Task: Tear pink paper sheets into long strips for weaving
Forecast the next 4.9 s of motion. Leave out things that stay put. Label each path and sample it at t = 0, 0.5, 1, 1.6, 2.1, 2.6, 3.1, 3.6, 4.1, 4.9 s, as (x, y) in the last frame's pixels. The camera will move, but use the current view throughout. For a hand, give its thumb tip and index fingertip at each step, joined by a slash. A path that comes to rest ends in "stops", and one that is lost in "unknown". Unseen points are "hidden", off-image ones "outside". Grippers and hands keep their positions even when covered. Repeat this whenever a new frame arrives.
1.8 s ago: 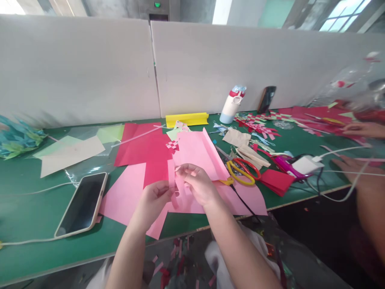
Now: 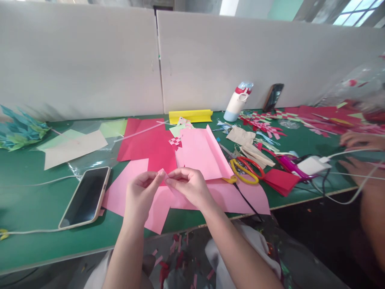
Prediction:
narrow pink paper strip: (163, 175) (163, 175) (149, 179) (150, 180) (148, 180) (152, 178) (145, 160) (155, 170) (155, 169) (157, 168)
pink paper sheet with folded edge: (203, 153) (203, 153) (203, 153) (203, 153) (203, 153) (203, 153) (203, 154) (203, 154) (214, 144) (177, 182)
left hand: (165, 172)/(163, 178) (165, 173)/(163, 178) (133, 168)/(132, 171) (130, 167)/(129, 172) (126, 165)/(127, 170) (133, 166)/(132, 170) (134, 165)/(132, 169) (142, 177)/(141, 173) (144, 175)/(146, 172) (132, 165)/(121, 155)
right hand: (165, 180)/(167, 178) (166, 180)/(167, 179) (163, 191)/(164, 188) (164, 192)/(162, 189) (167, 191)/(165, 190) (175, 182)/(171, 183) (218, 158)/(217, 153) (226, 163)/(224, 163) (239, 151)/(235, 147) (204, 174)/(200, 173)

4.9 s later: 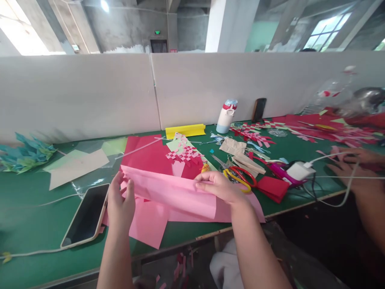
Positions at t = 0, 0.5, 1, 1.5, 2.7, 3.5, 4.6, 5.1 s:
pink paper sheet with folded edge: (171, 194) (174, 201) (178, 236) (167, 223) (154, 225) (158, 222) (159, 225) (161, 263)
left hand: (131, 181)/(122, 172) (121, 181)/(121, 183) (122, 189)/(124, 189) (136, 192)/(135, 202) (125, 197)/(128, 202) (113, 198)/(115, 197) (110, 194)/(110, 196) (146, 200)/(140, 211)
right hand: (195, 185)/(193, 185) (204, 189)/(201, 187) (201, 191)/(199, 189) (199, 184)/(196, 182) (172, 198)/(174, 200) (186, 200)/(193, 204) (202, 209)/(207, 211) (168, 193)/(168, 197)

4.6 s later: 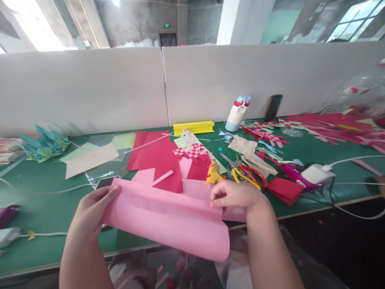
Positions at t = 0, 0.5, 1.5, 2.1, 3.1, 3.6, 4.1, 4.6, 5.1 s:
pink paper sheet with folded edge: (168, 218) (171, 253) (177, 247) (176, 249) stops
left hand: (122, 186)/(121, 188) (155, 193)/(149, 203) (168, 193)/(167, 199) (166, 195)/(166, 199) (166, 193)/(165, 201) (167, 194)/(164, 204) (167, 195)/(164, 204) (170, 198)/(163, 204) (169, 199)/(163, 204)
right hand: (210, 206)/(215, 208) (177, 188)/(177, 192) (168, 191)/(168, 190) (167, 192)/(168, 190) (167, 193)/(168, 190) (167, 196)/(169, 191) stops

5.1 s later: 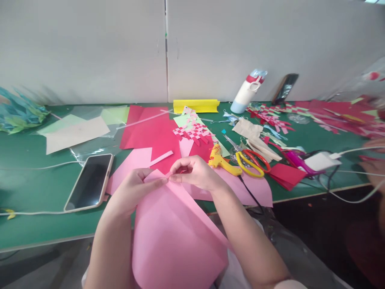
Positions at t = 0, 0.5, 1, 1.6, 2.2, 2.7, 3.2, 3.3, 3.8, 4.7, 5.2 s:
pink paper sheet with folded edge: (176, 234) (175, 235) (176, 236) (176, 234) (176, 229) (167, 222) (161, 188) (157, 191) (191, 189) (197, 221) (193, 219)
left hand: (171, 181)/(163, 186) (170, 181)/(165, 184) (169, 181)/(164, 185) (170, 182)/(165, 184) (165, 178)/(161, 181) (150, 177)/(145, 179) (112, 174)/(112, 168) (95, 211)/(119, 178) (152, 153)/(165, 152) (166, 162)/(163, 165) (165, 163)/(162, 167)
right hand: (170, 179)/(170, 176) (168, 182)/(169, 177) (168, 181)/(169, 176) (168, 182)/(169, 177) (170, 181)/(170, 176) (172, 187)/(173, 180) (187, 154)/(183, 157) (189, 142)/(183, 146) (179, 148)/(168, 149) (165, 159)/(168, 160) (169, 159)/(166, 161)

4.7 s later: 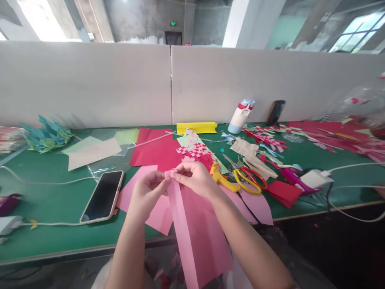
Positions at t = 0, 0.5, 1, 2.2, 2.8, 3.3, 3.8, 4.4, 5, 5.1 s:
pink paper sheet with folded edge: (197, 230) (193, 227) (192, 227) (187, 229) (183, 232) (180, 232) (178, 231) (180, 231) (181, 229) (186, 230)
left hand: (171, 178)/(168, 180) (170, 178)/(167, 182) (167, 178)/(168, 178) (174, 187)/(172, 193) (176, 186)/(172, 193) (174, 183)/(172, 187) (174, 183)/(172, 185) (170, 182)/(172, 187) (168, 184)/(167, 186) (169, 185)/(168, 185)

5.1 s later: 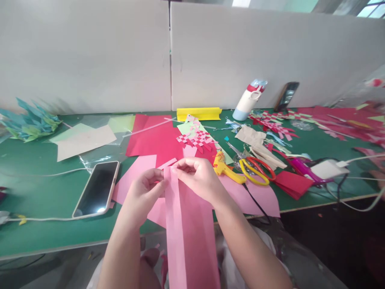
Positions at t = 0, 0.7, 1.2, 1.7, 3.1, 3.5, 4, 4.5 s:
left hand: (170, 178)/(168, 179) (165, 174)/(163, 177) stops
right hand: (175, 170)/(172, 171) (168, 175)/(165, 175) (167, 177)/(165, 176) (166, 177)/(165, 176) (166, 175)/(165, 174) stops

